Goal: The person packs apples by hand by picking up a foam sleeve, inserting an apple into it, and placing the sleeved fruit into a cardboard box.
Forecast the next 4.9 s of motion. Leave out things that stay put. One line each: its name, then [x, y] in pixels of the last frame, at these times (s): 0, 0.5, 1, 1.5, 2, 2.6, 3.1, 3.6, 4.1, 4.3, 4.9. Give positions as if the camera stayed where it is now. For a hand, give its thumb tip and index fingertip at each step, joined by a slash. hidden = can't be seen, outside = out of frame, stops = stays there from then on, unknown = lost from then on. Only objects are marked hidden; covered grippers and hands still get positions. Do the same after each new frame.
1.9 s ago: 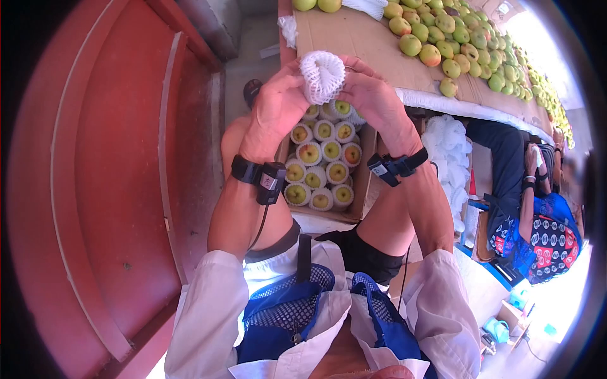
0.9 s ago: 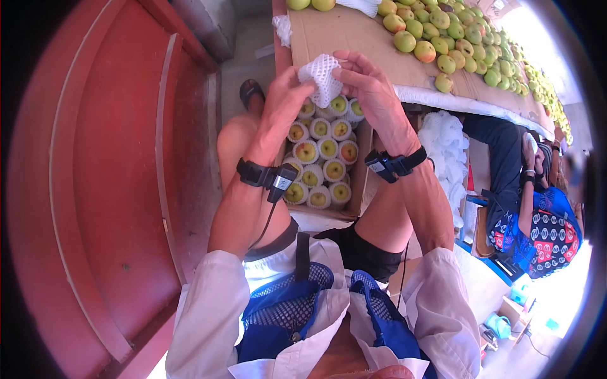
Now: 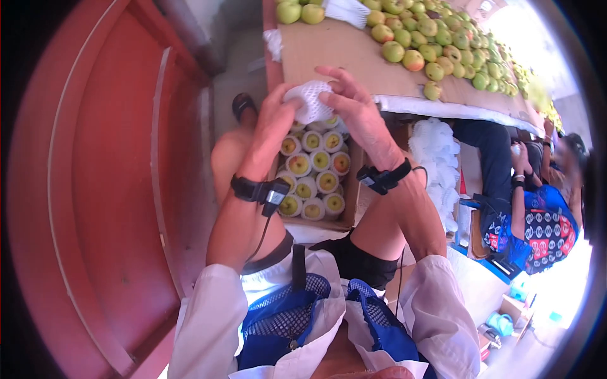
white foam net sleeve: [309, 101] [335, 93] [356, 107] [328, 91] [308, 84] [299, 86] [299, 93] [324, 112] [345, 120] [351, 100] [352, 75]
yellow-green apple: [432, 91] [432, 91] [432, 91] [433, 90] [405, 80] [357, 76] stops
left hand: [301, 97]/[305, 88] [309, 74]/[334, 75] [340, 91]/[360, 88] [310, 81]/[323, 71] [286, 76]/[298, 68] [278, 83]/[290, 70] [276, 91]/[292, 75] [303, 108]/[329, 97] [325, 108]/[339, 106] [332, 84]/[344, 78] [336, 60]/[338, 67]
right hand: [324, 96]/[317, 74] [358, 83]/[343, 69] [373, 90]/[357, 77] [435, 89]/[452, 88] [400, 90]/[407, 71] [355, 91]/[361, 62] [359, 89]/[368, 61] [351, 95]/[332, 103] [368, 109]/[361, 109] [370, 91]/[365, 94] [369, 64]/[367, 68]

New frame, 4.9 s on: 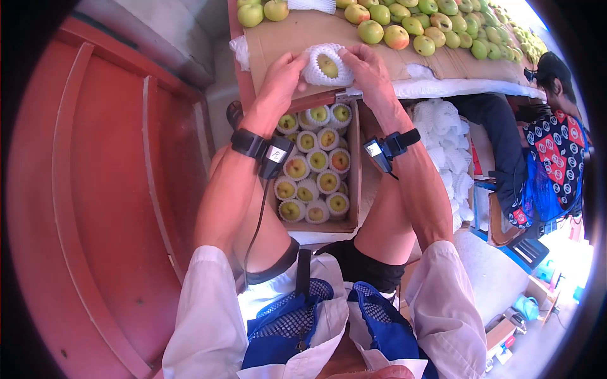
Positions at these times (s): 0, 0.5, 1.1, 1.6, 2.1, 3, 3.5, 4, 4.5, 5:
white foam net sleeve: [327, 66] [333, 68] [342, 71] [340, 68] [328, 69] [321, 78] [339, 94] [313, 127] [292, 121] [292, 120]
yellow-green apple: [327, 65] [334, 65] [343, 65] [342, 65] [328, 64] [322, 73] [343, 90] [318, 124] hidden hidden
left hand: [306, 55]/[311, 61] [311, 53]/[316, 58] [319, 61]/[324, 64] [316, 59]/[324, 63] [302, 57]/[315, 62] [312, 61]/[304, 65] [329, 78]/[314, 69] [252, 48]/[251, 45] [233, 53]/[234, 50] [233, 47]/[234, 44]
right hand: [341, 51]/[343, 56] [350, 51]/[348, 58] [360, 50]/[354, 51] [361, 46]/[357, 43] [347, 53]/[346, 51] [321, 93]/[326, 46] [330, 106]/[337, 66] [317, 136]/[315, 111] [286, 115]/[286, 103] [287, 112]/[285, 95]

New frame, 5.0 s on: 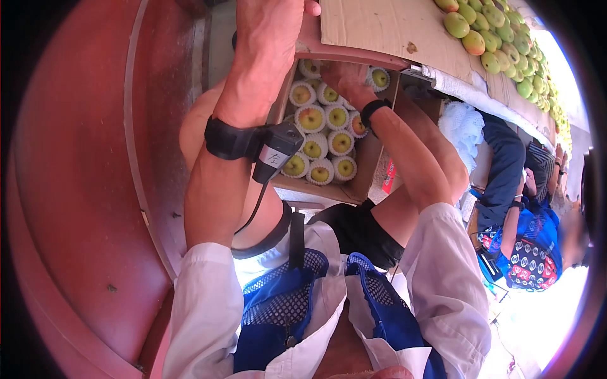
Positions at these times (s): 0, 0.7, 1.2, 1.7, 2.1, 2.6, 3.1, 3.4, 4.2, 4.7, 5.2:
white foam net sleeve: outside outside outside outside outside outside outside outside outside outside [430, 9]
left hand: outside outside outside outside outside outside outside outside outside outside [406, 27]/outside
right hand: [325, 60]/[329, 39] [326, 72]/[341, 46] [348, 108]/[345, 97] outside outside outside outside outside outside [437, 1]/[412, 1] [432, 14]/[423, 0]

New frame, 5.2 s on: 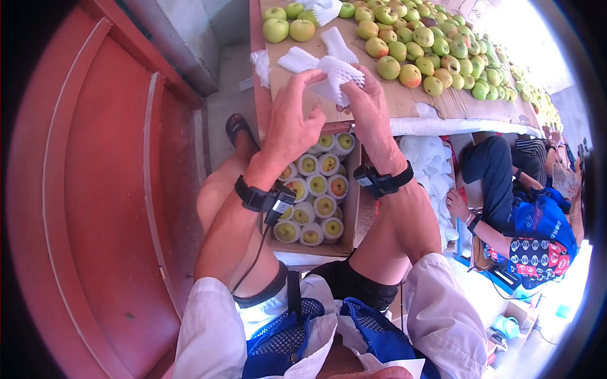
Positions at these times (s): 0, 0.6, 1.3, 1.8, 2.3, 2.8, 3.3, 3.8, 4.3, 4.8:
white foam net sleeve: [338, 79] [307, 84] [308, 94] [315, 97] [315, 99] [321, 96] [304, 96] [309, 106] [317, 100] [324, 104]
left hand: [320, 104]/[320, 74] [300, 89]/[302, 73] [297, 93]/[307, 79] [291, 87]/[300, 78] [292, 87]/[304, 81] [295, 87]/[291, 85] [290, 96]/[288, 88] [285, 99]/[288, 86] [283, 88]/[302, 81] [299, 96]/[304, 77]
right hand: [342, 82]/[337, 71] [315, 99]/[318, 80] [336, 73]/[320, 80] [339, 73]/[320, 77] [334, 80]/[324, 84] [335, 78]/[329, 85] [316, 92]/[319, 78] [319, 97]/[309, 80] [336, 89]/[320, 71] [356, 89]/[345, 73]

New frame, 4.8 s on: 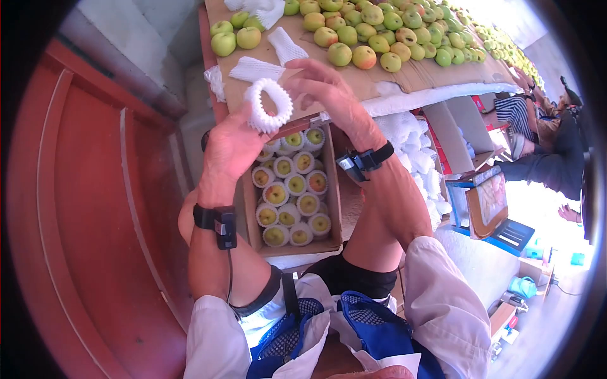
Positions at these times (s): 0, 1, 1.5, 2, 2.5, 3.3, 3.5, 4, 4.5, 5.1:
white foam net sleeve: [268, 105] [223, 98] [217, 98] [215, 100] [217, 99] [217, 98] [221, 99] [271, 98] [283, 102] [285, 94]
green apple: [340, 54] [311, 62] [302, 69] [301, 62] [302, 66] [285, 97] [288, 93] stops
left hand: [245, 104]/[251, 84] [203, 103]/[215, 85] [196, 103]/[210, 85] [196, 102]/[209, 86] [197, 103]/[210, 85] [198, 102]/[209, 86] [201, 103]/[213, 84] [243, 99]/[265, 78] [257, 101]/[283, 84] [256, 86]/[263, 73]
right hand: [301, 83]/[289, 70] [320, 67]/[309, 46] [319, 73]/[295, 52] [319, 52]/[289, 61] [299, 66]/[299, 58] [284, 114]/[276, 84] [281, 105]/[278, 76] [285, 71]/[273, 89] [300, 76]/[293, 82] [289, 73]/[292, 80]

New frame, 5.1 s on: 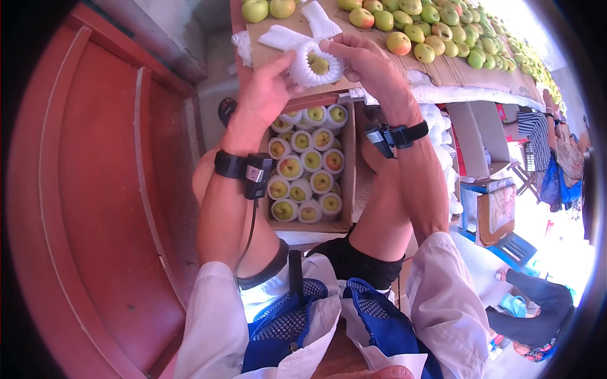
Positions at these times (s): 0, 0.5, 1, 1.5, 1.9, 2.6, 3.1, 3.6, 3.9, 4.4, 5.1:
white foam net sleeve: [317, 64] [314, 69] [317, 67] [319, 65] [317, 64] [320, 62] [321, 61] [327, 59] [329, 59] [335, 67] [380, 93]
green apple: [319, 63] [319, 63] [317, 62] [320, 61] [318, 61] [320, 58] [321, 57] [328, 55] [331, 56] [331, 64] [375, 87]
left hand: [289, 51]/[296, 41] [292, 58]/[296, 65] [289, 55]/[294, 61] [290, 55]/[299, 59] [288, 56]/[296, 59] [290, 53]/[296, 55] [289, 54]/[295, 56] [299, 49]/[304, 55] [313, 54]/[311, 53] [323, 64]/[321, 52] [364, 86]/[366, 68]
right hand: [325, 44]/[326, 52] [318, 45]/[326, 49] [326, 41]/[328, 46] [333, 37]/[333, 42] [333, 35]/[331, 40] [339, 32]/[333, 36] [344, 31]/[333, 36] [358, 31]/[341, 39] [357, 33]/[340, 40] [365, 39]/[350, 45] [431, 69]/[417, 69]

